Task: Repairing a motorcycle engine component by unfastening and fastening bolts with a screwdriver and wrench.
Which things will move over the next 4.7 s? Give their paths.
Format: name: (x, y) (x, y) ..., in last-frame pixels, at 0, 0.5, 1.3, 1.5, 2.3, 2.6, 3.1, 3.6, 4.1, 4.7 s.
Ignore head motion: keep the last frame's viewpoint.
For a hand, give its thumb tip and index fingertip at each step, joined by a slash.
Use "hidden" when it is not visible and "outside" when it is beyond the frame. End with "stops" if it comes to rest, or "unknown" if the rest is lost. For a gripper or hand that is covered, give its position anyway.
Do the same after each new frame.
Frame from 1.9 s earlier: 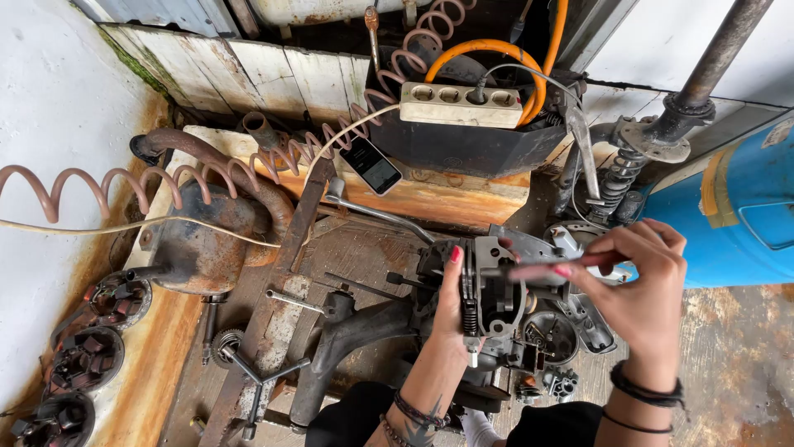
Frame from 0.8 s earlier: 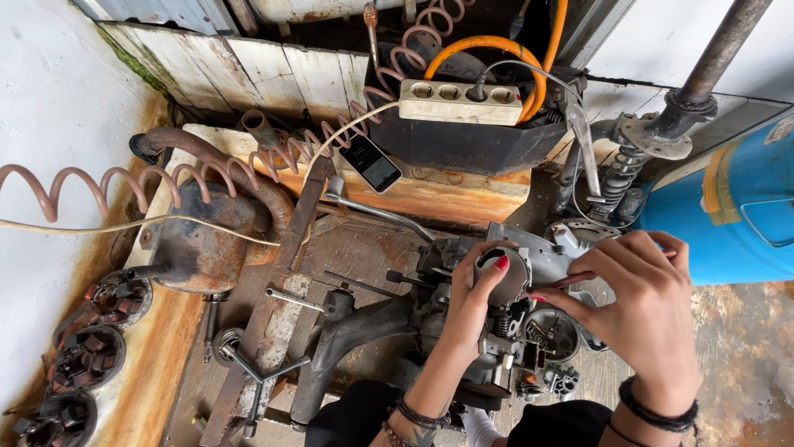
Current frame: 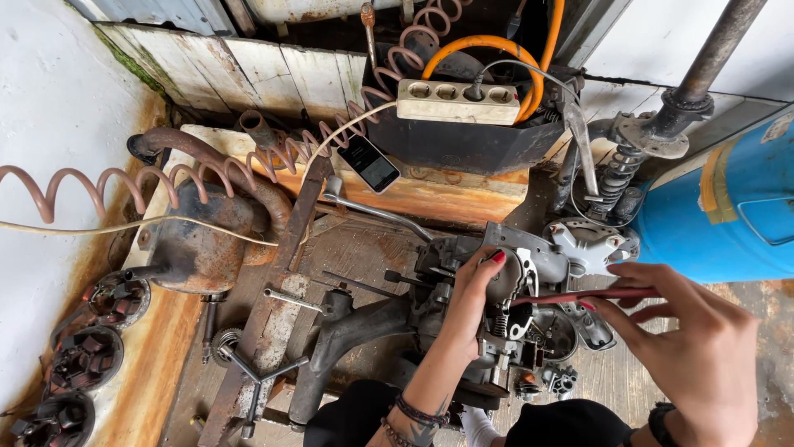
gray metal engine part with spring: (509, 293) (512, 299) (526, 325) (529, 333) (525, 337) (528, 335) (527, 337) (528, 333) (530, 328) (526, 319)
red-handled brush: (595, 296) (611, 292) (617, 274) (616, 273) (614, 273) (584, 289) (631, 271) (634, 261) (621, 271) (602, 270)
left hand: (503, 257)/(508, 257) (501, 254)/(509, 247) (534, 286)/(545, 292) (545, 294)/(551, 306) (532, 290)/(566, 302) (533, 289)/(568, 302) (534, 288)/(572, 304) (546, 314)/(554, 294) (552, 312)/(558, 293) (538, 294)/(549, 273)
right hand: (593, 310)/(619, 272) (641, 277)/(653, 269) (671, 224)/(646, 237) (665, 217)/(636, 232) (664, 228)/(645, 243) (619, 246)/(609, 263) (685, 235)/(671, 241) (697, 222)/(676, 232) (667, 221)/(644, 236) (645, 224)/(629, 238)

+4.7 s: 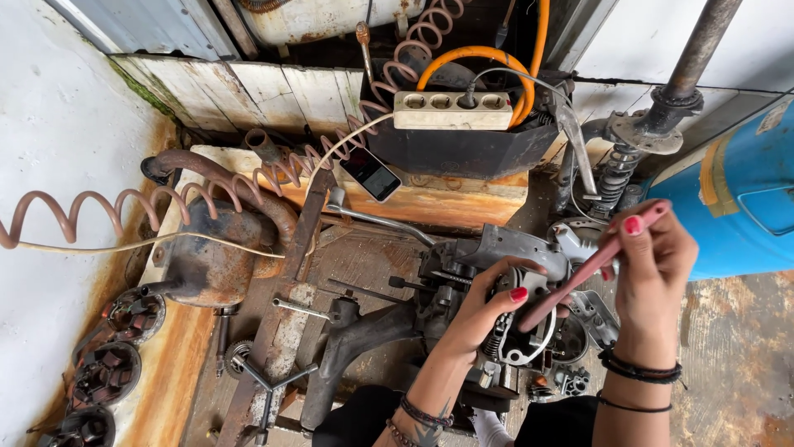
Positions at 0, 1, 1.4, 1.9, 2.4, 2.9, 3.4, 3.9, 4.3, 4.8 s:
gray metal engine part with spring: (520, 317) (515, 312) (514, 311) (503, 306) (503, 304) (487, 290) stops
red-handled brush: (592, 266) (620, 266) (634, 269) (618, 289) (581, 270) (616, 291) (598, 310) (591, 298) (639, 296) (617, 302)
left hand: (530, 292)/(541, 272) (510, 283)/(526, 261) (507, 283)/(525, 260) (487, 273)/(516, 259) (487, 286)/(506, 254) (503, 280)/(488, 243) (511, 280)/(484, 240) (519, 283)/(490, 242) (505, 279)/(488, 243) (516, 283)/(496, 244)
right hand: (629, 220)/(615, 234) (674, 237)/(658, 240) (698, 230)/(682, 247) (661, 240)/(647, 258) (628, 219)/(619, 239) (680, 272)/(666, 269) (639, 289)/(641, 293) (617, 281)/(611, 282) (704, 286)/(700, 280) (672, 291)/(664, 290)

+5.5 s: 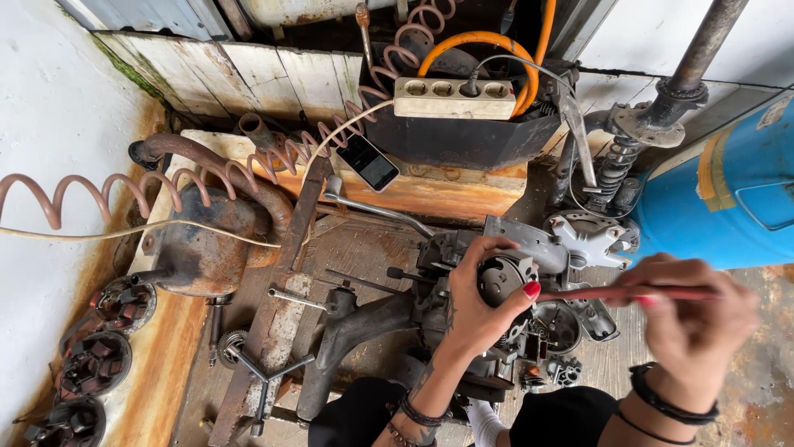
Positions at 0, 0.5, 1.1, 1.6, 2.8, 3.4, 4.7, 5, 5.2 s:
gray metal engine part with spring: (507, 288) (517, 302) (522, 310) (521, 312) (523, 315) (518, 311) (512, 306) (504, 293) (497, 285)
red-handled brush: (620, 293) (653, 300) (598, 304) (626, 310) (637, 309) (647, 307) (640, 322) (586, 362) (560, 362)
left hand: (535, 285)/(516, 251) (542, 295)/(537, 267) (528, 276)/(537, 267) (519, 270)/(538, 270) (526, 273)/(543, 275) (519, 268)/(537, 269) (508, 259)/(523, 258) (491, 252)/(509, 247) (473, 245)/(494, 235)
right hand: (644, 290)/(636, 283) (696, 295)/(686, 293) (626, 301)/(616, 294) (660, 311)/(656, 306) (675, 309)/(675, 311) (689, 308)/(687, 302) (701, 339)/(698, 317) (579, 386)/(622, 387) (536, 380)/(601, 412)

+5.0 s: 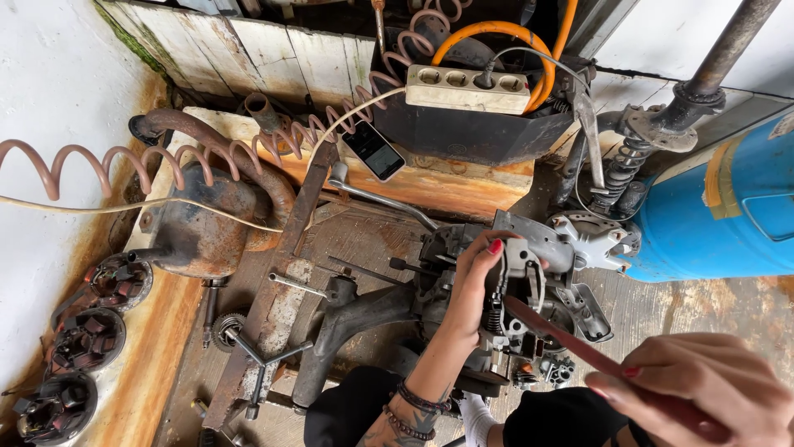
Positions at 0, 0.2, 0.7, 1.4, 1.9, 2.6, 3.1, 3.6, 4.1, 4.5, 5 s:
gray metal engine part with spring: (514, 288) (506, 280) stops
red-handled brush: (598, 360) (573, 359) (548, 334) (562, 333) (580, 338) (573, 331) (565, 330) (568, 323) (562, 333) (542, 327) (533, 327)
left hand: (504, 246)/(521, 242) (485, 238)/(506, 229) (494, 242)/(504, 233) (493, 243)/(504, 235) (496, 245)/(504, 231) (491, 241)/(501, 231) (493, 240)/(503, 229) (497, 243)/(505, 232) (486, 238)/(499, 229) stops
right hand: (589, 384)/(634, 387) (548, 375)/(613, 410) (512, 348)/(551, 350) (544, 351)/(557, 347) (569, 356)/(572, 348) (566, 336)/(568, 337) (548, 332)/(551, 334) (573, 330)/(570, 340) (542, 361)/(543, 332) (527, 343)/(526, 328) (520, 339)/(517, 336)

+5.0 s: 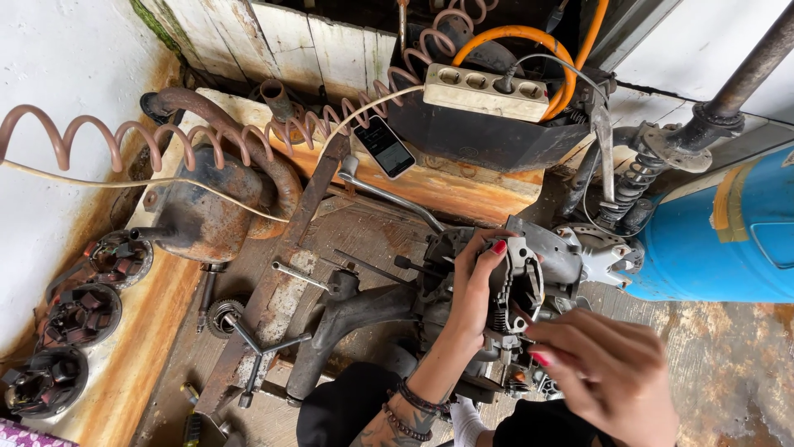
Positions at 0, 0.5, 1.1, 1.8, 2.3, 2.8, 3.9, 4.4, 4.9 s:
red-handled brush: (546, 338) (590, 335) (589, 322) (584, 334) (589, 336) (560, 355) (551, 314) (604, 344) (578, 326)
left hand: (506, 246)/(516, 239) (504, 245)/(518, 240) (515, 250)/(521, 243) (496, 240)/(511, 236) (501, 243)/(517, 238) (501, 243)/(514, 236) (510, 244)/(503, 229) (511, 251)/(500, 232) (500, 248)/(502, 247)
right hand: (533, 349)/(529, 346) (596, 334)/(567, 334) (589, 322)/(570, 316) (585, 335)/(559, 335) (601, 339)/(570, 337) (556, 380)/(542, 343) (536, 320)/(536, 337) (631, 354)/(597, 367) (588, 340)/(567, 342)

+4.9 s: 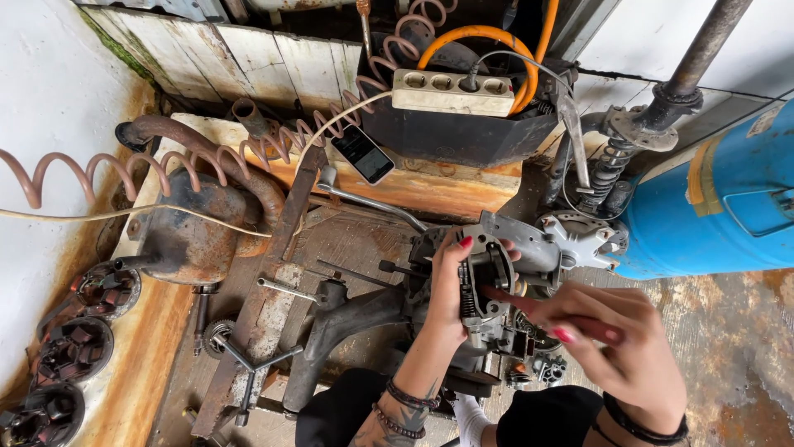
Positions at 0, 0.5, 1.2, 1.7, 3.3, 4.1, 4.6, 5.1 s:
gray metal engine part with spring: (485, 278) (478, 278) (475, 277) (479, 272) (454, 236) (444, 238) (471, 245) (494, 264)
red-handled brush: (548, 313) (628, 296) (563, 280) (536, 319) (385, 255) (487, 251) (623, 174) (628, 242)
left hand: (477, 243)/(479, 242) (449, 237)/(496, 243) (449, 230)/(502, 243) (451, 228)/(500, 239) (435, 273)/(486, 258) (422, 225)/(412, 234) (425, 236)/(452, 221) (453, 225)/(516, 225)
right hand: (557, 325)/(541, 329) (701, 284)/(652, 292) (600, 255)/(577, 273) (575, 312)/(543, 319) (489, 286)/(479, 275) (460, 281)/(458, 290) (611, 234)/(621, 200) (690, 234)/(665, 240)

